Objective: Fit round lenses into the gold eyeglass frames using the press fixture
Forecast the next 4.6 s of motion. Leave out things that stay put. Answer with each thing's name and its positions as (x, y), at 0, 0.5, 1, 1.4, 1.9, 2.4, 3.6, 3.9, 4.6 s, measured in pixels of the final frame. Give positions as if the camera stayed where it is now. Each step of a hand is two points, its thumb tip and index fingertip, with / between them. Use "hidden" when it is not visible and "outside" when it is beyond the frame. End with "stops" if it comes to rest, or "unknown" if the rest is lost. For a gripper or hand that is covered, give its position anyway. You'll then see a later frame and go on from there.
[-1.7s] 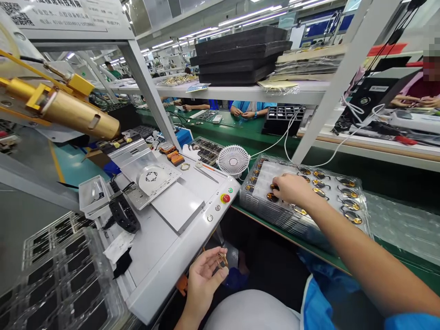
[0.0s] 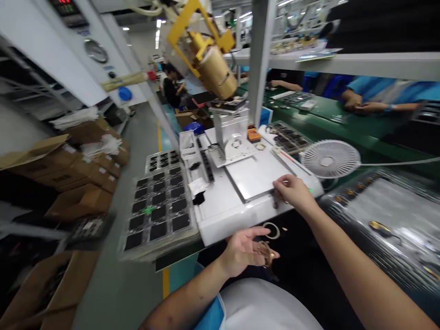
gold ring frame: (264, 254) (271, 264) (279, 275) (285, 269) (286, 262) (276, 240) (273, 243) (274, 245) (266, 236)
round black lens with ribbon: (271, 230) (271, 231) (272, 232) (290, 232) (294, 233) (280, 240) (277, 241) (277, 243) (269, 234)

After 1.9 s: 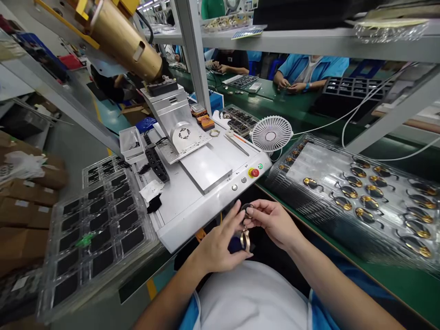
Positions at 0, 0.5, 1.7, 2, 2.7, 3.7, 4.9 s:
gold ring frame: (245, 240) (233, 224) (232, 227) (233, 229) (223, 224) (219, 214) (221, 213)
round black lens with ribbon: (246, 212) (233, 224) (232, 226) (233, 228) (223, 223) (219, 214) (221, 213)
left hand: (248, 254)/(244, 212) (237, 240)/(229, 213) (233, 240)/(224, 215) (235, 241)/(228, 217) (224, 237)/(215, 214) (228, 225)/(206, 196) (227, 221)/(213, 196)
right hand: (246, 210)/(246, 211) (233, 227)/(244, 225) (228, 224)/(241, 216) (226, 225)/(239, 229) (217, 217)/(231, 226) (226, 187)/(235, 191) (222, 211)/(227, 217)

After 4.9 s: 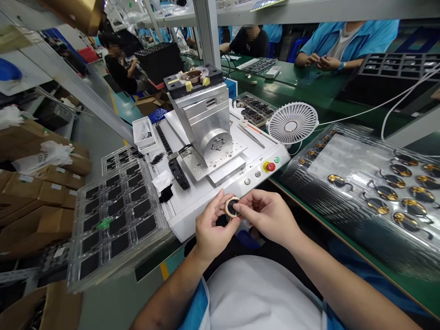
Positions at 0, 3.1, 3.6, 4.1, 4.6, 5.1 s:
gold ring frame: (192, 75) (192, 75) (192, 75) (192, 75) (179, 54) (280, 145)
gold ring frame: hidden (147, 175) (137, 172) (120, 164) (125, 69) (185, 67)
left hand: (238, 216)/(224, 190) (142, 173)/(142, 171) (138, 172)/(138, 171) (129, 167)/(133, 167) (140, 86)/(142, 96) (199, 92)/(198, 90)

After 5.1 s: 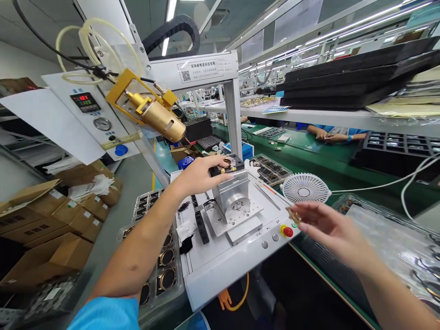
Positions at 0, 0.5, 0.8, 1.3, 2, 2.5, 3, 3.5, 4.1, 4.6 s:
gold ring frame: (294, 216) (295, 251) (298, 252) (292, 289) (281, 297) (279, 311) (260, 299) (254, 301) (281, 315) (269, 306)
round black lens with ribbon: hidden (366, 260) (366, 260) (366, 260) (336, 266) (283, 270) (266, 264) (252, 257) (278, 263) (275, 267)
clear protective film: hidden hidden hidden hidden hidden (279, 284) (266, 280) (266, 234) hidden hidden
left hand: (232, 175)/(230, 171) (225, 194)/(226, 169) (235, 280)/(244, 261) (293, 299)/(284, 272) (284, 306)/(280, 274) (275, 329)/(278, 271) (258, 312)/(261, 264) (256, 322)/(249, 259) outside/(278, 279) (273, 322)/(282, 288)
right hand: (297, 222)/(294, 207) (289, 252)/(290, 225) (291, 255)/(288, 230) (295, 307)/(292, 269) (338, 263)/(331, 261) (289, 271)/(279, 257) (274, 268)/(272, 276) (261, 221)/(267, 222) (277, 258)/(274, 263) (276, 267)/(276, 267)

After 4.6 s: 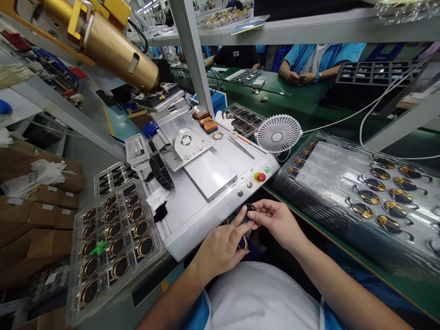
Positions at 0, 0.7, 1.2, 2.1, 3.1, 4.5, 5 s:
gold ring frame: (243, 242) (237, 229) (237, 232) (237, 229) (227, 219) hidden (106, 209)
round black lens with ribbon: (247, 212) (238, 229) (237, 231) (237, 228) (227, 219) hidden (106, 209)
left hand: (247, 251)/(254, 226) (238, 244)/(232, 218) (237, 245)/(229, 220) (240, 241)/(231, 220) (236, 228)/(216, 202) (201, 228)/(203, 219) (119, 208)/(116, 203)
right hand: (247, 214)/(249, 212) (236, 234)/(249, 228) (236, 232)/(245, 222) (230, 227)/(242, 228) (230, 220)/(237, 224) unknown

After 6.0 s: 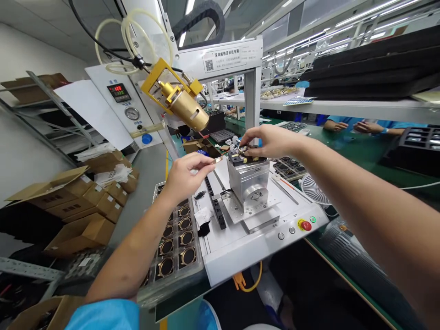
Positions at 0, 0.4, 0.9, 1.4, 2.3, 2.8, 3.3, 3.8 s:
gold ring frame: (245, 149) (289, 156) (315, 226) (310, 241) (290, 280) (285, 286) (304, 300) (289, 301)
gold ring frame: (216, 160) (247, 151) (254, 152) (270, 144) (270, 144) (270, 144) hidden hidden
round black lens with ribbon: outside outside outside outside outside outside (304, 261) (295, 266)
left hand: (215, 166)/(216, 166) (246, 153)/(242, 157) (255, 180)/(251, 157) (250, 242)/(259, 221) (295, 291)/(286, 265) (291, 297)/(281, 274) outside/(302, 264) (287, 324)/(284, 260)
right hand: (247, 153)/(242, 148) (290, 165)/(289, 152) (312, 231)/(311, 218) (303, 244)/(309, 218) outside outside (305, 262)/(298, 244) (299, 267)/(284, 251)

